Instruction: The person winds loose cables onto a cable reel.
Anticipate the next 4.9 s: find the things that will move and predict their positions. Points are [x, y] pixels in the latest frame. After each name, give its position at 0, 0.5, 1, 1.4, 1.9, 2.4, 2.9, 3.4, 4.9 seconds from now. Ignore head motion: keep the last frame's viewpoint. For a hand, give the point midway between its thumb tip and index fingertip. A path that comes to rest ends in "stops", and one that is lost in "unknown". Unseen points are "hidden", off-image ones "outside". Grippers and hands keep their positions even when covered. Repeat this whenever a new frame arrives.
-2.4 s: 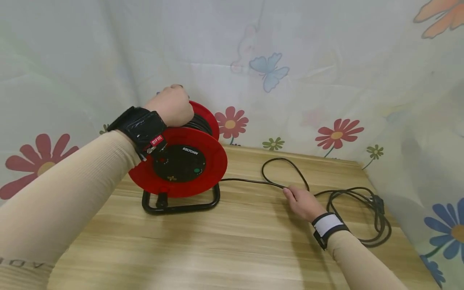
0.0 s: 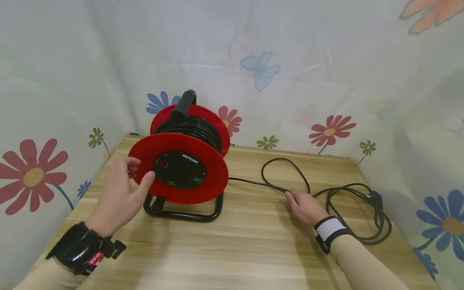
black power cable with plug: [309, 190] [309, 190] [309, 190] [314, 191] [314, 190] [321, 190] [320, 191] [314, 191] [310, 197]
left hand: [154, 169] [169, 198] [172, 201] [168, 199] [152, 188] [146, 182] [143, 178] [140, 166] [163, 152]
right hand: [288, 194] [288, 195] [289, 197] [295, 197] [294, 200] [309, 200] [307, 199] [295, 198] [278, 199]

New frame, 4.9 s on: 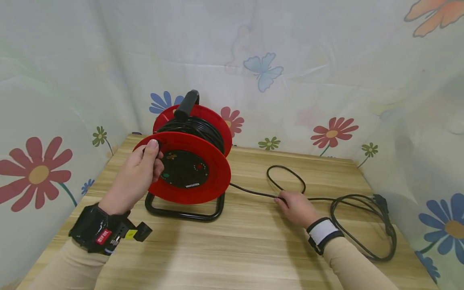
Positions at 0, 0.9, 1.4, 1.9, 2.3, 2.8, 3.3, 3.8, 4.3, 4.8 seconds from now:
black power cable with plug: [312, 199] [322, 197] [317, 197] [311, 196] [306, 195] [301, 195] [308, 202] [304, 202] [304, 205] [302, 194]
left hand: [166, 152] [158, 153] [171, 154] [182, 154] [194, 157] [210, 163] [225, 175] [229, 183] [229, 189] [229, 189]
right hand: [279, 200] [315, 202] [308, 202] [300, 201] [292, 201] [283, 200] [274, 199] [267, 199] [269, 200] [298, 196]

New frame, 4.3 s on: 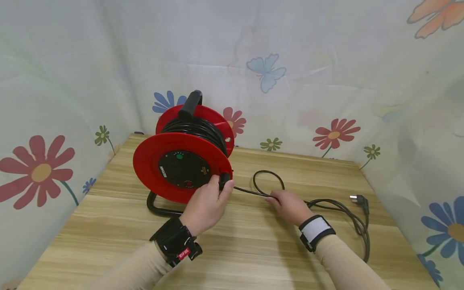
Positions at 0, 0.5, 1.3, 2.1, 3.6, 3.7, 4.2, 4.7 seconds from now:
black power cable with plug: [307, 204] [305, 193] [340, 187] [336, 191] [329, 193] [328, 193] [326, 192] [324, 193]
left hand: [233, 186] [233, 186] [233, 186] [232, 195] [215, 208] [213, 208] [207, 209] [203, 210]
right hand: [272, 200] [301, 195] [340, 191] [333, 194] [326, 194] stops

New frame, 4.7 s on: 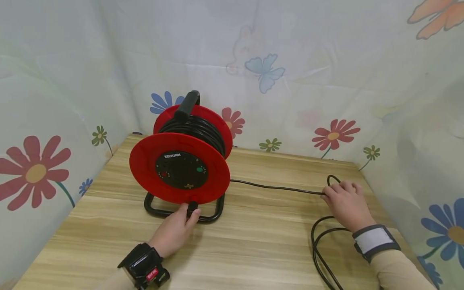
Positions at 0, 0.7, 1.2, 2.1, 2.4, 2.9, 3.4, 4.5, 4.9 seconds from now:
black power cable with plug: [323, 194] [324, 196] [317, 199] [307, 200] [307, 199] [327, 193] [329, 198] [314, 203] [305, 202]
left hand: [200, 211] [197, 210] [189, 209] [175, 207] [176, 206] [175, 206] [167, 203] [149, 186] [145, 178]
right hand: [325, 196] [325, 197] [316, 200] [305, 199] [308, 198] [331, 193] [329, 199] [312, 204] [303, 204]

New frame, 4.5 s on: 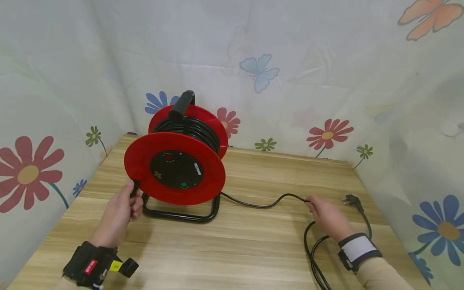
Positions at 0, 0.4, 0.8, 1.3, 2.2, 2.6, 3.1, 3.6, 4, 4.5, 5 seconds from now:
black power cable with plug: [309, 201] [300, 201] [293, 201] [284, 202] [288, 230] [286, 232] [284, 232] [279, 233] [280, 227] [305, 210] [311, 211]
left hand: [143, 186] [139, 178] [138, 169] [142, 162] [162, 154] [170, 153] [182, 154] [196, 159] [198, 160] stops
right hand: [307, 202] [298, 202] [291, 201] [281, 201] [268, 200] [265, 200] [260, 200] [255, 199] [269, 202] [308, 199] [328, 204]

